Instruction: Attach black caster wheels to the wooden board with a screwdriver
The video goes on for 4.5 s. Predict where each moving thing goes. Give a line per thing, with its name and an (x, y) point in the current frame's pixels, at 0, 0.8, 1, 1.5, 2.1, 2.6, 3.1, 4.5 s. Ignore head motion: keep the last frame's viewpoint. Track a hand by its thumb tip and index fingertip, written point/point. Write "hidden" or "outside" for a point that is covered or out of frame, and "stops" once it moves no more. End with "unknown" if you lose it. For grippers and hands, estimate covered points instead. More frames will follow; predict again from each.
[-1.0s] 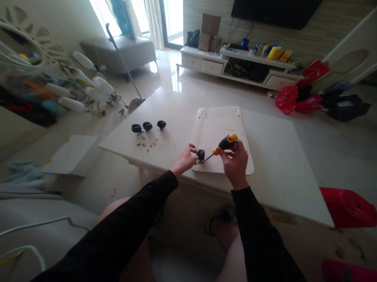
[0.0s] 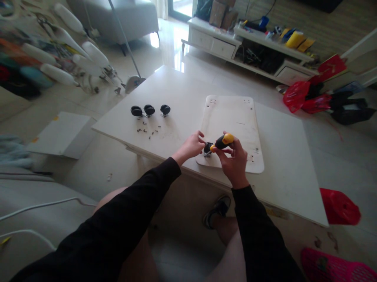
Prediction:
yellow and black screwdriver: (220, 144) (216, 141) (215, 139) (217, 141) (220, 142) (220, 142) (218, 140) (228, 139)
left hand: (202, 147)/(205, 138) (204, 148)/(211, 145) (206, 150)/(214, 149) (210, 152)/(209, 152) (214, 153)/(210, 154) (212, 153)/(210, 155) (212, 152)/(209, 153) (199, 156)/(204, 154)
right hand: (212, 148)/(222, 134) (214, 146)/(219, 126) (215, 145)/(220, 123) (209, 146)/(220, 128) (210, 145)/(225, 129) (209, 145)/(223, 130) (210, 145)/(223, 130) (219, 140)/(237, 131)

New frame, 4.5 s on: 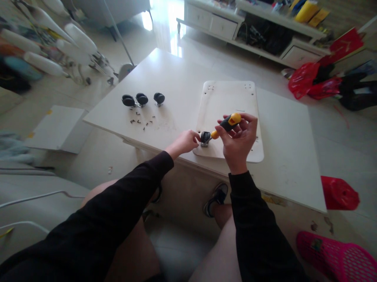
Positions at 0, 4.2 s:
yellow and black screwdriver: (224, 126) (212, 130)
right hand: (214, 128)/(234, 117) (214, 134)/(218, 114)

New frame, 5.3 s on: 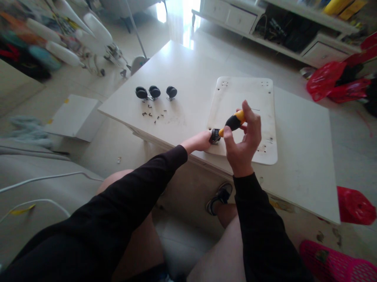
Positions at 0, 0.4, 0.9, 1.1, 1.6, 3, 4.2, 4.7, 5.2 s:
yellow and black screwdriver: (230, 125) (230, 127) (238, 128) (238, 129) (239, 128) (240, 126) (240, 122) (237, 123) (235, 124)
black caster wheel: (215, 136) (216, 136) (216, 135) (216, 135) (218, 135) (218, 134) (227, 139) stops
left hand: (213, 145)/(216, 143) (213, 144)/(216, 144) (212, 143)/(212, 146) (212, 144)/(211, 146) (168, 120)/(166, 118) (209, 139)/(213, 131) (226, 140)/(225, 140) stops
right hand: (226, 129)/(241, 103) (228, 131)/(241, 107) (235, 128)/(254, 107) (235, 128)/(253, 108) (236, 129)/(248, 108) (235, 126)/(251, 112) (234, 127)/(248, 109) (232, 130)/(245, 111) (229, 130)/(241, 112)

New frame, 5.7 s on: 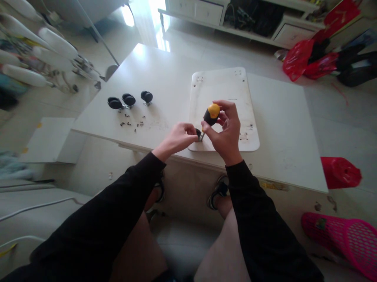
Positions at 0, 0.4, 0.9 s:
right hand: (204, 124)/(210, 102) (210, 123)/(221, 99) (212, 118)/(220, 103)

